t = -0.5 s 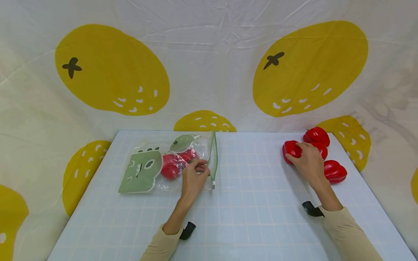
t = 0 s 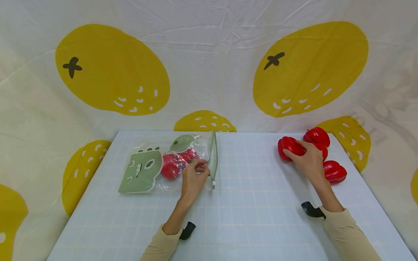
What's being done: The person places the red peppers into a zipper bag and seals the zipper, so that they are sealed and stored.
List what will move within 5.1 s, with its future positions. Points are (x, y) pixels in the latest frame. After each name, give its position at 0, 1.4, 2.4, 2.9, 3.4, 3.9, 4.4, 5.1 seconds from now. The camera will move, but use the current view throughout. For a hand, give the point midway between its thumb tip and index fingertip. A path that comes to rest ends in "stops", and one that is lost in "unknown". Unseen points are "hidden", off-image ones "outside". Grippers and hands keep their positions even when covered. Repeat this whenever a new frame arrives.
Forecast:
red bell pepper: (289, 149) (262, 142) (236, 144) (224, 145) (215, 147) (208, 146) (204, 147) (200, 150)
right hand: (293, 147) (272, 140) (244, 141) (231, 143) (220, 144) (213, 144) (210, 145) (209, 148)

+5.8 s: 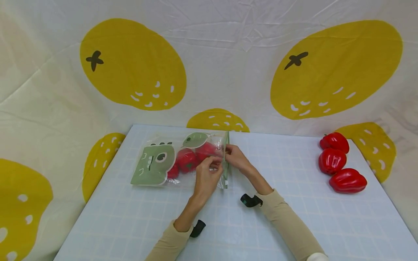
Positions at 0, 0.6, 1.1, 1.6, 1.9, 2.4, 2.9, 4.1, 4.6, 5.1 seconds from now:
right hand: (218, 152) (214, 151) (217, 153) (225, 153) (231, 154) (243, 154) (260, 155) (303, 159) (324, 163) (344, 167)

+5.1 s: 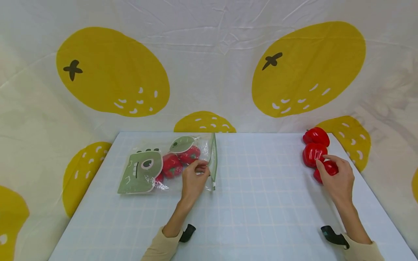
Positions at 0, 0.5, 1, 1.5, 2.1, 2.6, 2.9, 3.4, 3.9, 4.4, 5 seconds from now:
red bell pepper: (329, 171) (329, 171) (330, 173) (331, 173) (335, 164) (325, 156) (316, 154) (297, 151) (277, 148) (257, 145) (238, 146)
right hand: (325, 160) (337, 165) (341, 170) (344, 171) (347, 162) (334, 152) (324, 149) (303, 148) (281, 145) (260, 143) (239, 144)

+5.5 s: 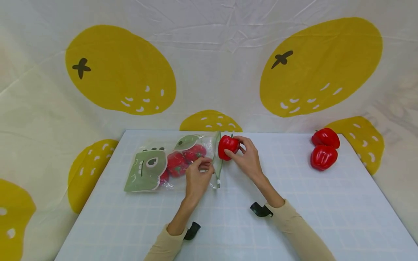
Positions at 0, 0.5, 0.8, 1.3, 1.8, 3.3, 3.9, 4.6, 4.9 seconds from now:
red bell pepper: (229, 147) (221, 149) (216, 149) (211, 150) (206, 150) (175, 146) stops
right hand: (230, 144) (221, 146) (218, 147) (215, 148) (211, 150) (199, 147) (210, 152) (225, 150) (232, 150)

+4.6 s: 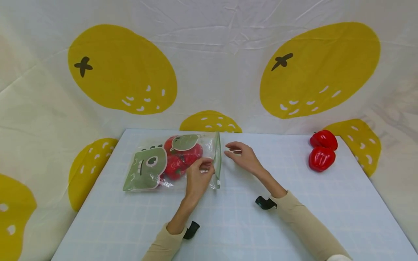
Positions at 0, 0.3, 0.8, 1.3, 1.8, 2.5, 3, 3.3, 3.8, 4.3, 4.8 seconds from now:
right hand: (225, 150) (232, 150) (242, 152) (258, 154) (276, 151) (306, 148) (324, 148) (330, 150) (331, 153) (331, 153) (325, 152)

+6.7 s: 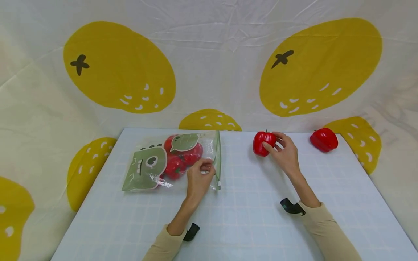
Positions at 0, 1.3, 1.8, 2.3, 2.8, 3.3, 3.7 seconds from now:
red bell pepper: (264, 144) (228, 145) (220, 149) (212, 149) (208, 149) (204, 150) (202, 151)
right hand: (270, 138) (231, 140) (223, 144) (215, 145) (212, 145) (209, 147) (208, 145)

